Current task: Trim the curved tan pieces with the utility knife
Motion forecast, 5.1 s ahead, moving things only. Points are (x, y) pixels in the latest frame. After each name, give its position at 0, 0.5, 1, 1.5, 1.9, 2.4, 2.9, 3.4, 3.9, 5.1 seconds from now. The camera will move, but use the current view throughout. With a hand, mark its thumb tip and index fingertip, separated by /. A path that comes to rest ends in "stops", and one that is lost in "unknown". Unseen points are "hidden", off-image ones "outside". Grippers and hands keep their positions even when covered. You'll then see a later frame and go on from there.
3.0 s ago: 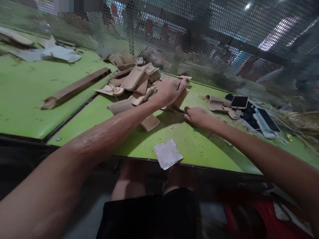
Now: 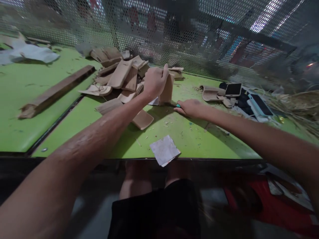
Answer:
curved tan wood piece: (167, 90) (167, 91) (172, 95) (173, 95) (172, 96) (169, 93) (175, 89) (179, 92) (184, 98) (186, 105)
teal-handled utility knife: (177, 105) (180, 109) (178, 109) (181, 108) (180, 108) (183, 112) (189, 106) (187, 108) (200, 99) (207, 96)
left hand: (171, 63)/(162, 82) (167, 64)/(166, 79) (179, 72)/(171, 87) (180, 73)/(168, 87) (178, 73)/(166, 85) (175, 72)/(167, 85) (175, 85)/(175, 92) (182, 85)/(178, 92) (187, 91)/(187, 97) (191, 97)/(188, 107)
right hand: (174, 110)/(179, 108) (177, 111)/(183, 111) (176, 113)/(181, 111) (179, 112)/(183, 110) (177, 112)/(182, 110) (175, 117)/(183, 114) (184, 107)/(187, 109) (181, 110)/(185, 109) (196, 99)/(198, 102) (204, 94)/(202, 101)

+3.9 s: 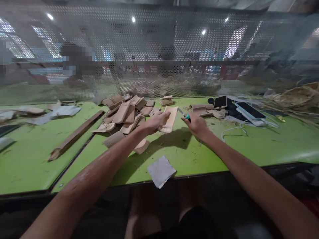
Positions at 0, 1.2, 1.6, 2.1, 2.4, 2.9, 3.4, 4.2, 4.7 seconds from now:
curved tan wood piece: (169, 119) (173, 124) (167, 114) (170, 117) (170, 117) (168, 116) (174, 122) (171, 121) (160, 112)
teal-handled utility knife: (186, 116) (191, 112) (181, 121) (176, 126) (178, 126) (177, 125) (189, 112) (186, 113) (171, 121)
left hand: (171, 112)/(171, 117) (175, 117)/(175, 125) (168, 114)/(167, 118) (172, 112)/(166, 123) (172, 113)/(168, 124) (170, 114)/(167, 124) (178, 119)/(172, 128) (176, 117)/(170, 126) (161, 108)/(157, 117)
right hand: (181, 117)/(187, 118) (187, 111)/(190, 117) (176, 123)/(179, 125) (172, 128)/(175, 128) (173, 128)/(176, 128) (172, 127)/(175, 128) (186, 112)/(188, 117) (182, 114)/(185, 117) (165, 122)/(172, 124)

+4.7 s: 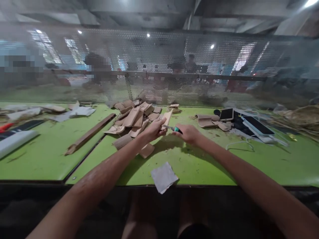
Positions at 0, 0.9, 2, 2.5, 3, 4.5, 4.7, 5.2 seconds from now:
curved tan wood piece: (166, 120) (172, 124) (172, 124) (167, 120) (169, 117) (172, 121) (177, 126) (170, 118)
teal-handled utility knife: (176, 129) (186, 119) (184, 122) (182, 124) (179, 126) (183, 123) (193, 118) (177, 131)
left hand: (168, 117)/(164, 125) (174, 122)/(170, 128) (172, 120)/(169, 125) (168, 119)/(165, 122) (168, 118)/(164, 121) (171, 121)/(168, 123) (176, 124)/(172, 126) (169, 119)/(165, 122)
right hand: (171, 131)/(177, 132) (182, 119)/(187, 121) (179, 124)/(184, 125) (177, 125)/(181, 130) (174, 129)/(179, 130) (178, 124)/(183, 125) (188, 116)/(192, 122) (172, 133)/(177, 135)

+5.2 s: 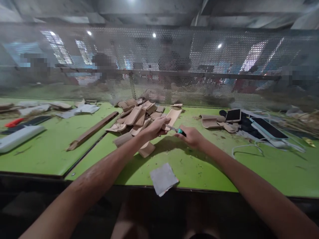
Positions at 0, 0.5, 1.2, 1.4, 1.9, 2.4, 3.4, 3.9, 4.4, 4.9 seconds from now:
teal-handled utility knife: (179, 131) (183, 125) (180, 129) (186, 124) (188, 123) (182, 129) (182, 130) (194, 120) (181, 129) (184, 122)
right hand: (174, 133)/(179, 135) (179, 126)/(184, 128) (175, 130)/(181, 131) (181, 125)/(185, 127) (183, 124)/(185, 129) (177, 130)/(183, 129) (176, 130)/(182, 132) (188, 119)/(194, 124) (175, 130)/(181, 131) (180, 123)/(184, 125)

